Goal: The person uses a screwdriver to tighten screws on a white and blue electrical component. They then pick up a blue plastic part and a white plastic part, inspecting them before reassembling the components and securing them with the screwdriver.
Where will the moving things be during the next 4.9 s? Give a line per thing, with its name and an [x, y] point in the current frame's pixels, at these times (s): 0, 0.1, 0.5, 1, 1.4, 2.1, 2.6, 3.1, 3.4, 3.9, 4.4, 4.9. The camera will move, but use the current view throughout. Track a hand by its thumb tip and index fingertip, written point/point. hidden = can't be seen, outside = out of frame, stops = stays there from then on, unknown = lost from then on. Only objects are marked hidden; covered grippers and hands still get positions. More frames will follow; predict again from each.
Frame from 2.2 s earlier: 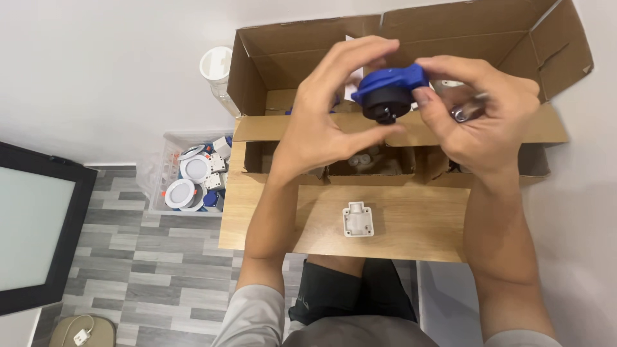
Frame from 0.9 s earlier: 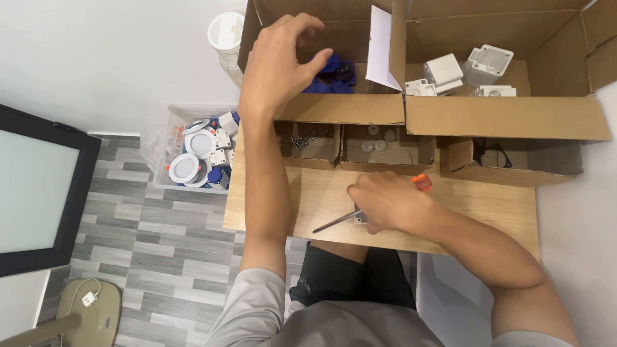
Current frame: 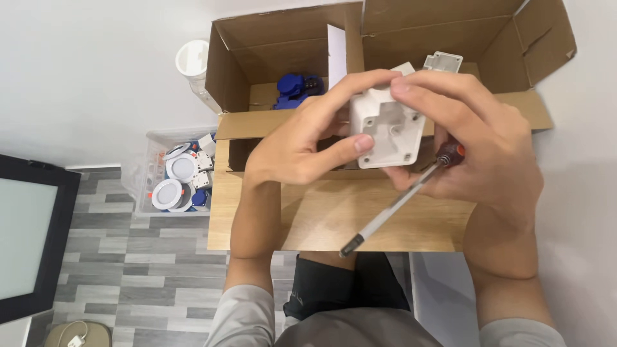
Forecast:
hollow white plastic housing: [388, 127] [386, 127] [382, 130] [379, 121] [373, 129] [374, 127] [371, 125] [368, 116] [367, 113] [369, 126] stops
orange-handled screwdriver: [429, 172] [431, 172] [437, 183] [442, 178] [440, 178] [433, 167] [430, 167] [424, 156] [422, 151] [421, 165] stops
left hand: [373, 139]/[394, 76] [366, 140]/[390, 75] [359, 146]/[385, 71] [365, 148]/[379, 61] [370, 170]/[360, 97] [381, 163]/[392, 99] [380, 162]/[389, 96] [379, 152]/[383, 86] [378, 148]/[382, 81] [366, 166]/[379, 85] [366, 164]/[381, 88] [358, 168]/[367, 88]
right hand: [384, 143]/[398, 94] [382, 141]/[399, 94] [387, 150]/[413, 105] [390, 144]/[428, 102] [402, 150]/[424, 125] [400, 140]/[412, 115] [398, 138]/[408, 115] [391, 115]/[407, 99] [393, 119]/[408, 99] [395, 138]/[402, 119] [399, 143]/[399, 121] [393, 140]/[414, 122]

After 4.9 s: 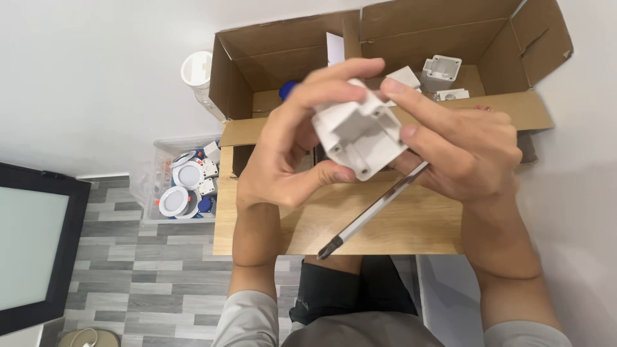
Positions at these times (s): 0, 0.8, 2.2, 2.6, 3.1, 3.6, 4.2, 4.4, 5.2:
hollow white plastic housing: [359, 132] [356, 143] [355, 142] [355, 143] [354, 142] [353, 140] [353, 135] [353, 134] [372, 135]
orange-handled screwdriver: [418, 171] [429, 181] [422, 178] [423, 176] [421, 177] [420, 176] [416, 172] [415, 171] [423, 166]
left hand: [354, 173]/[361, 95] [371, 184]/[332, 156] [373, 178]/[336, 161] [369, 174]/[336, 161] [370, 174]/[332, 159] [356, 168]/[337, 158] [371, 166]/[333, 152] [370, 166]/[334, 152] [379, 175]/[379, 90]
right hand: [389, 144]/[409, 127] [385, 164]/[409, 129] [374, 161]/[400, 125] [384, 154]/[406, 118] [383, 154]/[401, 122] [382, 146]/[403, 115] [379, 144]/[405, 119] [380, 141]/[408, 116] [408, 136]/[404, 110]

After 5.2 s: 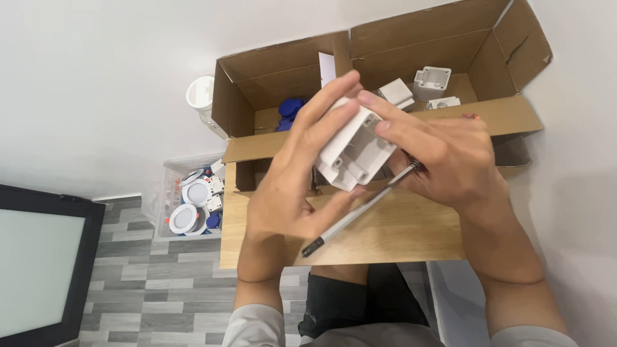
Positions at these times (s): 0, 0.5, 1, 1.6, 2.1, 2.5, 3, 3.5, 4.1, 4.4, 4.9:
hollow white plastic housing: [356, 146] [352, 156] [358, 164] [359, 166] [356, 165] [358, 166] [357, 166] [356, 166] [355, 165] [353, 167] [346, 161]
orange-handled screwdriver: [407, 172] [382, 193] [369, 203] [370, 201] stops
left hand: [364, 182]/[355, 105] [379, 175]/[346, 125] [374, 162]/[348, 134] [380, 164]/[351, 134] [376, 158]/[349, 132] [369, 155]/[350, 134] [369, 155]/[347, 133] [375, 160]/[347, 134] [363, 152]/[345, 132] [369, 158]/[345, 135] [377, 171]/[340, 121]
right hand: [390, 144]/[385, 121] [372, 154]/[359, 144] [378, 155]/[345, 160] [362, 168]/[350, 163] [352, 174]/[347, 156] [354, 166]/[356, 159] [354, 174]/[351, 162] [351, 171]/[349, 158] [353, 169]/[355, 158] [355, 169]/[353, 163] [355, 175]/[359, 163]

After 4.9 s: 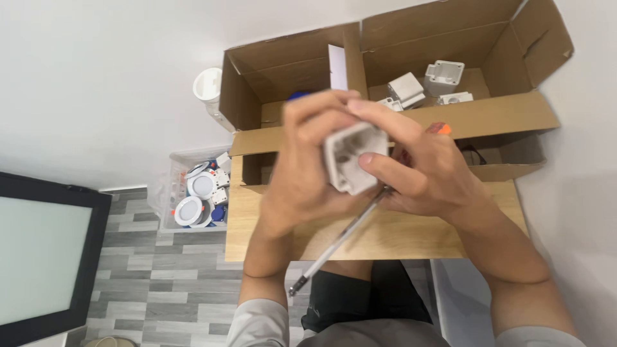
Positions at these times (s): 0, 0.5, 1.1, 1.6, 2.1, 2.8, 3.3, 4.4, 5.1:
hollow white plastic housing: [356, 157] [317, 98] [394, 73] [480, 53] [447, 121] stops
orange-handled screwdriver: [382, 195] [393, 157] [420, 99] [468, 62] [494, 56] [221, 267] [342, 215] [366, 207] [383, 220]
white and blue socket assembly: hidden hidden hidden hidden hidden hidden [195, 204] [236, 182] [235, 229]
left hand: [388, 168]/[352, 115] [346, 122]/[306, 65] [391, 100]/[373, 49] [379, 80]/[354, 50] [329, 74]/[316, 62] [176, 170]/[176, 157] [162, 185]/[160, 183] [245, 182]/[222, 176] [245, 238]/[215, 228]
right hand: [364, 171]/[369, 159] [354, 140]/[354, 124] [383, 107]/[407, 48] [465, 69]/[485, 45] [464, 41]/[477, 57] [218, 259]/[228, 251] [349, 209]/[349, 212] [378, 201]/[366, 206] [364, 231]/[363, 220]

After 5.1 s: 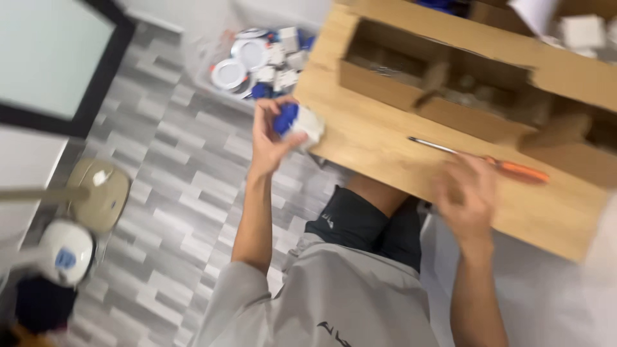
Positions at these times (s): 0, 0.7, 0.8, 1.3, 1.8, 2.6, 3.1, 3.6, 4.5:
white and blue socket assembly: [298, 123] [409, 190] [408, 189] [409, 186] [411, 194] [413, 195] [411, 189] [404, 187] [404, 187]
small white round plug cap: hidden [415, 190] [415, 189] [414, 186] hidden hidden [421, 174] [400, 127] [448, 96]
left hand: [310, 136]/[281, 114] [429, 197]/[441, 185] [430, 197]/[440, 186] [445, 205]/[428, 188] [433, 197]/[440, 194] [430, 198]/[433, 198] [435, 180]/[437, 184] [415, 125]/[434, 126] [468, 107]/[467, 103]
right hand: [439, 176]/[446, 164] [401, 202]/[426, 175] [401, 201]/[426, 173] [409, 196]/[427, 170] [399, 198]/[427, 171] stops

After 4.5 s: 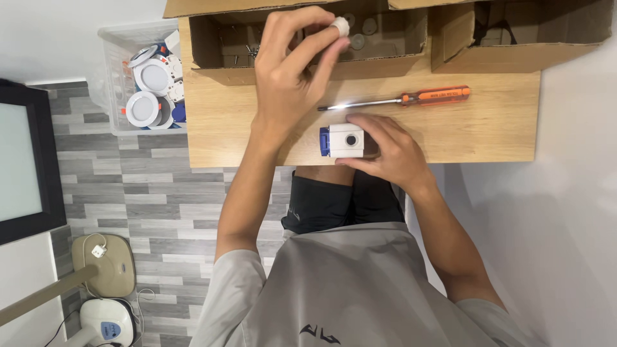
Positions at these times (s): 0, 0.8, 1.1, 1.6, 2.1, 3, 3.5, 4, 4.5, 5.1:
orange-handled screwdriver: [398, 100] [398, 100] [398, 100] [399, 102] [411, 109] [443, 168] [434, 163] [434, 163] [422, 122] [379, 127]
white and blue socket assembly: [342, 141] [343, 139] [350, 151] [343, 149] [327, 149] [330, 127] [330, 128] [332, 126] [346, 130] [346, 130]
small white round plug cap: [340, 27] [335, 40] stops
left hand: [345, 36]/[341, 32] [426, 277]/[444, 262] [372, 177]/[375, 149] [327, 168]/[354, 150] [312, 168]/[332, 139] [357, 151]/[346, 113] [344, 144]/[344, 117] [347, 143]/[345, 116] [388, 174]/[378, 129] [468, 236]/[488, 178]
right hand: [337, 160]/[351, 119] [339, 160]/[350, 117] [349, 164]/[359, 114] [418, 113]/[433, 87] [439, 120]/[447, 108] [496, 179]/[499, 169] [487, 176]/[492, 168] [489, 178]/[492, 167] [454, 145]/[465, 135] [405, 143]/[410, 129]

